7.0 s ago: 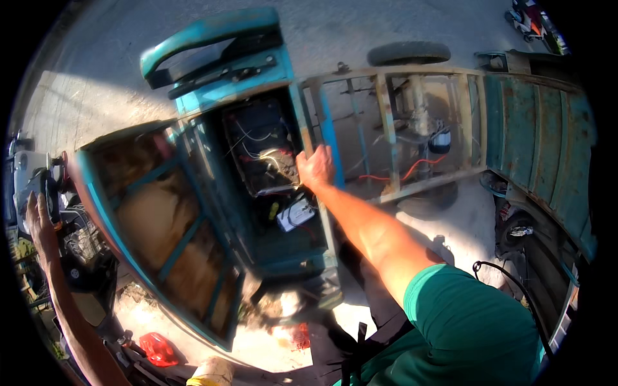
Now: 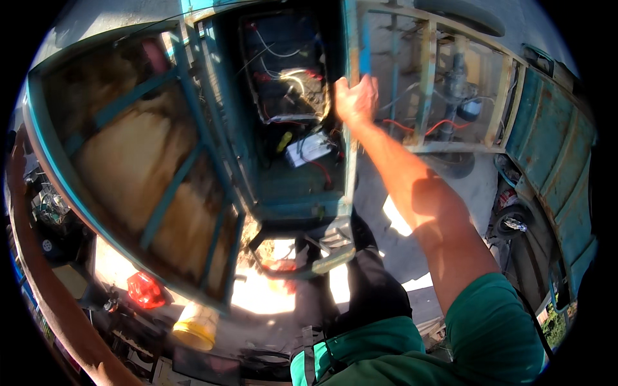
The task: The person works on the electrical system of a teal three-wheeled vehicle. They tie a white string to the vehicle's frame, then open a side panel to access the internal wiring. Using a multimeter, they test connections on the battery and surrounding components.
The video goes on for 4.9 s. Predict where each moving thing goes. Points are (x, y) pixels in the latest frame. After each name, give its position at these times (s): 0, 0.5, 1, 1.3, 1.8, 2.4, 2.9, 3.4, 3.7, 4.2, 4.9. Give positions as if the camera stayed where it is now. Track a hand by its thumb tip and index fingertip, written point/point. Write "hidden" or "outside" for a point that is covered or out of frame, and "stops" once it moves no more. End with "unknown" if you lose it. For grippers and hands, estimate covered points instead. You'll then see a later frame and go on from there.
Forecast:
wire bundle with red and white connectors: (335, 143) (335, 143) (335, 143) (335, 143) (335, 143) (327, 140) stops
right hand: (339, 78)/(355, 81) (342, 78)/(358, 79) (338, 78)/(355, 80) (339, 78)/(357, 79) (352, 82)/(367, 79) (348, 87)/(350, 90) stops

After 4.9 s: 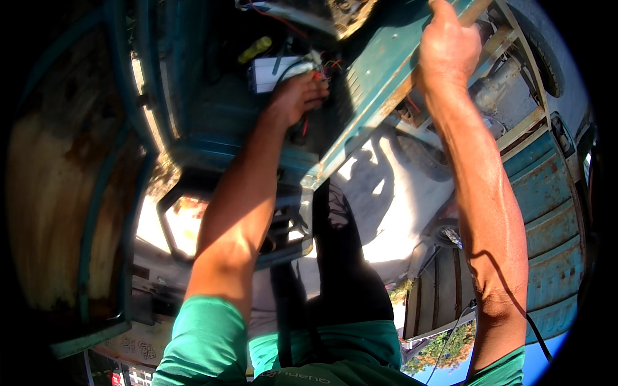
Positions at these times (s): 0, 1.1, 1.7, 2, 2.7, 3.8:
silver motor controller box: (277, 73) (277, 73) (277, 73) (279, 75) (287, 75) (301, 81)
wire bundle with red and white connectors: (320, 71) (323, 74) (323, 74) (337, 64) stops
left hand: (312, 71)/(321, 78) (322, 89)/(324, 80) (319, 95)/(320, 89) (300, 71)/(295, 56) (307, 76)/(301, 54) (311, 103)/(300, 81)
right hand: (428, 20)/(427, 26) (428, 20)/(424, 25) (428, 21)/(424, 25) (431, 21)/(429, 21) (439, 13)/(435, 20) (438, 9)/(440, 19)

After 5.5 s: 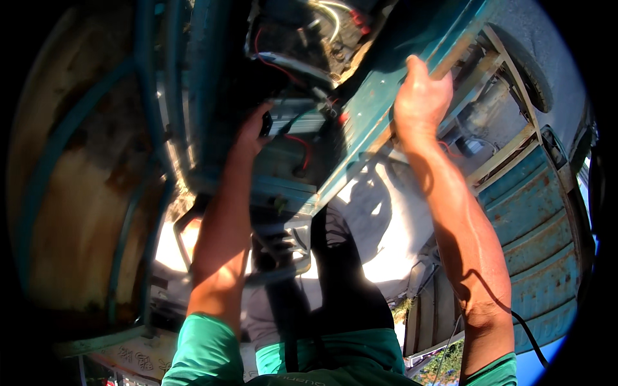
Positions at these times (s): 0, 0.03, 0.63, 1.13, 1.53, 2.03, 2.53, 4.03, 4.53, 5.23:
silver motor controller box: (294, 120) (294, 118) (288, 108) (290, 107) (300, 104) (298, 105) (298, 107) (300, 116) (293, 93) (280, 96)
wire bundle with red and white connectors: (334, 109) (334, 109) (334, 109) (334, 109) (334, 109) (334, 109) (334, 109) hidden hidden (321, 128)
left hand: (272, 104)/(268, 108) (270, 102)/(268, 108) (256, 91)/(262, 99) (271, 106)/(277, 112) (277, 93)/(264, 101) (270, 93)/(277, 103) (268, 96)/(277, 104) (280, 86)/(285, 97) (282, 94)/(283, 99) (335, 127)/(313, 112)
right hand: (414, 61)/(421, 63) (414, 61)/(421, 63) (415, 58)/(422, 67) (415, 56)/(419, 65) (412, 62)/(417, 68) (407, 71)/(413, 75) (414, 57)/(416, 65) (312, 146)/(323, 127) (299, 115)/(310, 94) (303, 121)/(312, 101)

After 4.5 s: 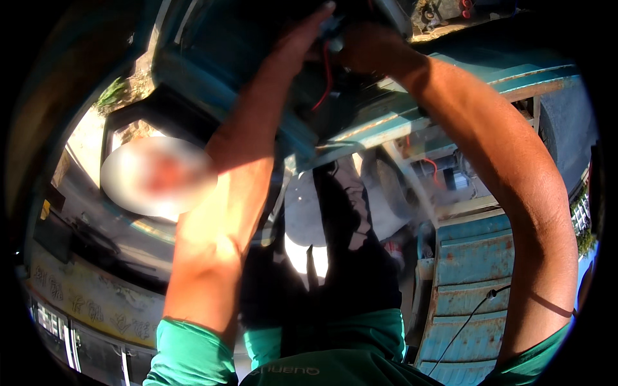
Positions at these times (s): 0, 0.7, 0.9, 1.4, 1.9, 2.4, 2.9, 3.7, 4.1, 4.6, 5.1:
silver motor controller box: (333, 31) (319, 26) (323, 25) (327, 24) (318, 26) (322, 27) (307, 44) (311, 47) stops
wire bundle with red and white connectors: hidden (360, 75) (365, 73) (364, 73) (359, 86) (365, 88) (358, 88) (352, 74) (349, 72) (350, 73) (353, 70)
left hand: (327, 21)/(315, 33) (362, 85)/(342, 60) (373, 75)/(353, 49) (364, 81)/(350, 75) (354, 73)/(354, 78) (358, 76)/(360, 82) (360, 77)/(354, 79) (349, 66)/(355, 71) (347, 62)/(355, 69) (346, 62)/(356, 69) (344, 74)/(346, 81)
right hand: (328, 55)/(348, 42) (330, 62)/(348, 50) (331, 67)/(350, 56) (326, 47)/(342, 38) (327, 67)/(344, 52) (322, 49)/(336, 36) (331, 46)/(334, 43) (362, 75)/(364, 70) (362, 69)/(362, 69) (366, 64)/(371, 60) (358, 59)/(366, 61)

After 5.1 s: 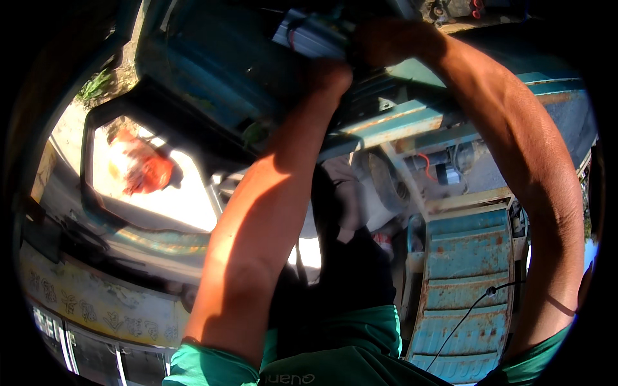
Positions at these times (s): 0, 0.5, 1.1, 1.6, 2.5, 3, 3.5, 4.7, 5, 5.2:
left hand: (342, 66)/(344, 73) (355, 67)/(336, 61) (357, 61)/(355, 59) (354, 76)/(351, 73) (348, 71)/(347, 74) (349, 70)/(347, 73) (342, 68)/(339, 71) (346, 83)/(355, 69) (345, 90)/(351, 80) (343, 84)/(346, 78)
right hand: (359, 51)/(367, 54) (364, 51)/(369, 52) (359, 48)/(359, 45) (378, 75)/(383, 80) (499, 46)/(499, 33) (491, 59)/(497, 43) (495, 50)/(502, 44) (494, 45)/(504, 43) (494, 46)/(500, 40) (493, 45)/(498, 38)

